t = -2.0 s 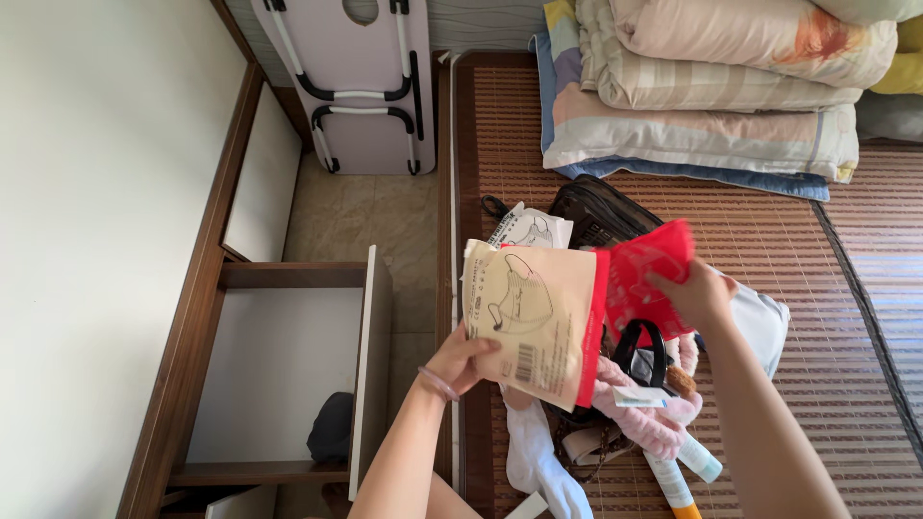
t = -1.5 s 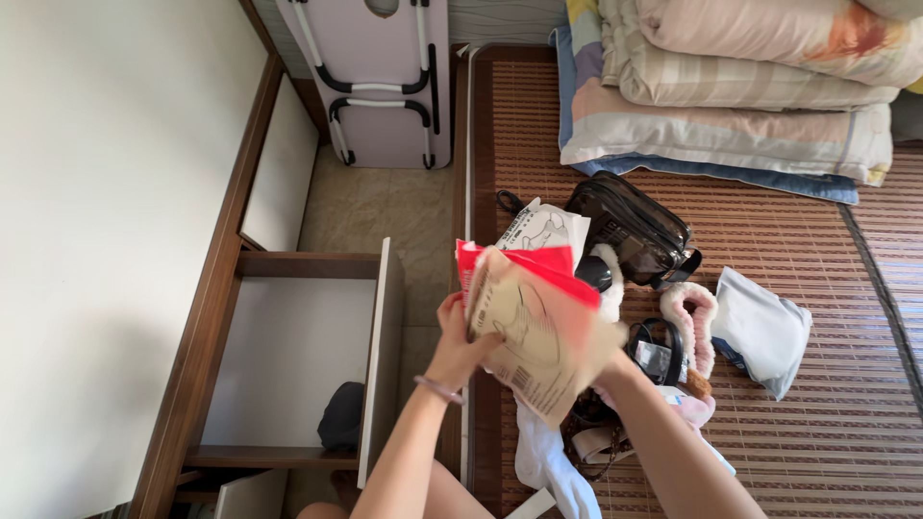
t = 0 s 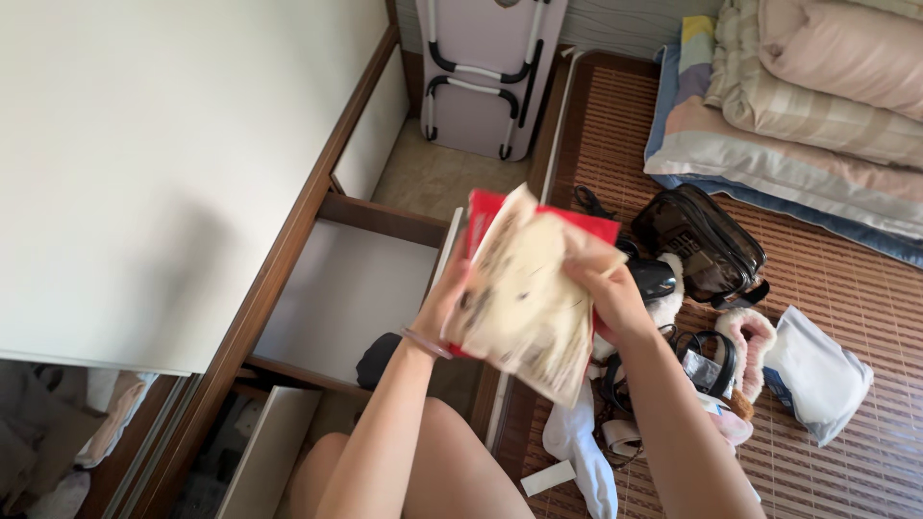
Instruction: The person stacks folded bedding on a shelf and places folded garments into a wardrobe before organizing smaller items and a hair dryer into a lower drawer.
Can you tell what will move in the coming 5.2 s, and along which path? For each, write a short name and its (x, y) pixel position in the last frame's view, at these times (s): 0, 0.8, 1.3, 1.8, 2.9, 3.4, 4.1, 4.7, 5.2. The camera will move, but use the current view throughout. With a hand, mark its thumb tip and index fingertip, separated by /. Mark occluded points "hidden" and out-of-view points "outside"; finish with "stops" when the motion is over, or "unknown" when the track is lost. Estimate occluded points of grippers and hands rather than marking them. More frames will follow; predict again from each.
beige and red mask packets: (528, 296) (522, 315) (537, 306) (534, 323) (384, 278) (365, 255) (317, 224) (325, 230) (318, 227)
left hand: (463, 265)/(478, 228) (471, 318)/(491, 299) (471, 322)/(498, 306) (434, 321)/(495, 305) (341, 257)/(350, 257) (335, 238)/(338, 247) (308, 212)/(270, 206) (322, 229)/(270, 234) (317, 240)/(280, 238)
right hand: (568, 263)/(558, 261) (546, 262)/(571, 219) (581, 239)/(572, 241) (571, 264)/(555, 261) (385, 255)/(382, 224) (428, 228)/(447, 195) (394, 206)/(371, 182) (399, 226)/(390, 191) (389, 223)/(391, 203)

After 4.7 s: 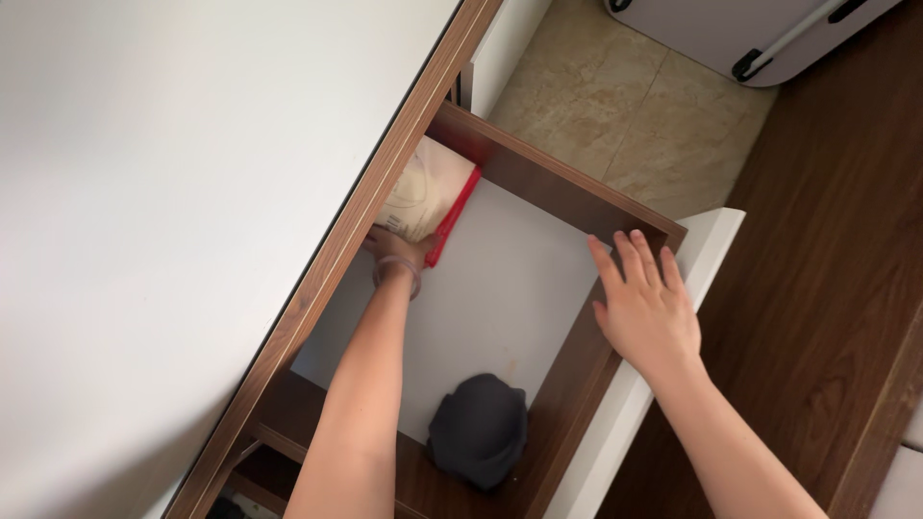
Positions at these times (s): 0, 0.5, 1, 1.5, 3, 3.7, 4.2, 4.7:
beige and red mask packets: (425, 195) (419, 195) (425, 262) stops
left hand: (441, 233)/(359, 224) (435, 259)/(377, 238) (634, 387)/(579, 317) outside outside outside outside outside
right hand: (599, 304)/(598, 238) (575, 286)/(585, 246) (791, 459)/(847, 415) outside outside outside outside outside

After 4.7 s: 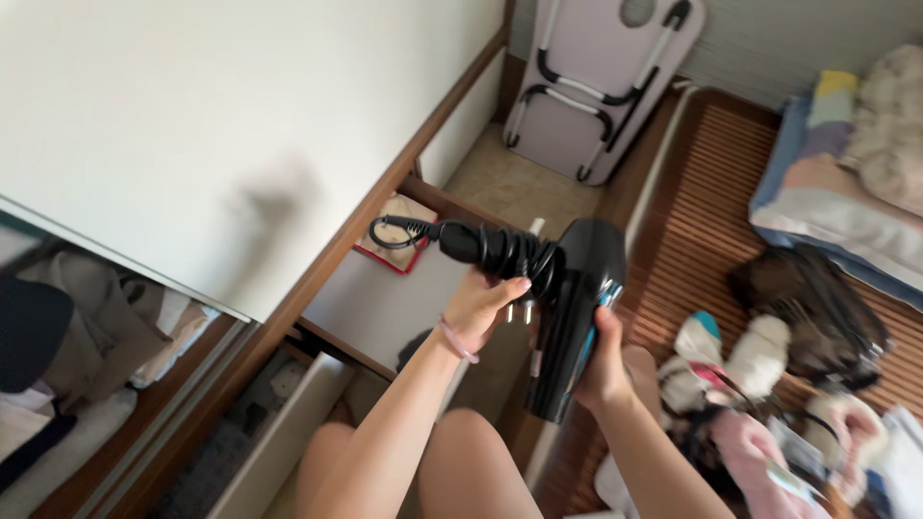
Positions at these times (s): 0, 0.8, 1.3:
black hair dryer: (570, 285) (458, 203) (452, 170)
left hand: (525, 284)/(526, 256) (453, 224)/(452, 218) (446, 189)/(441, 179)
right hand: (606, 305)/(544, 303) (457, 218)/(500, 223) (449, 203)/(476, 189)

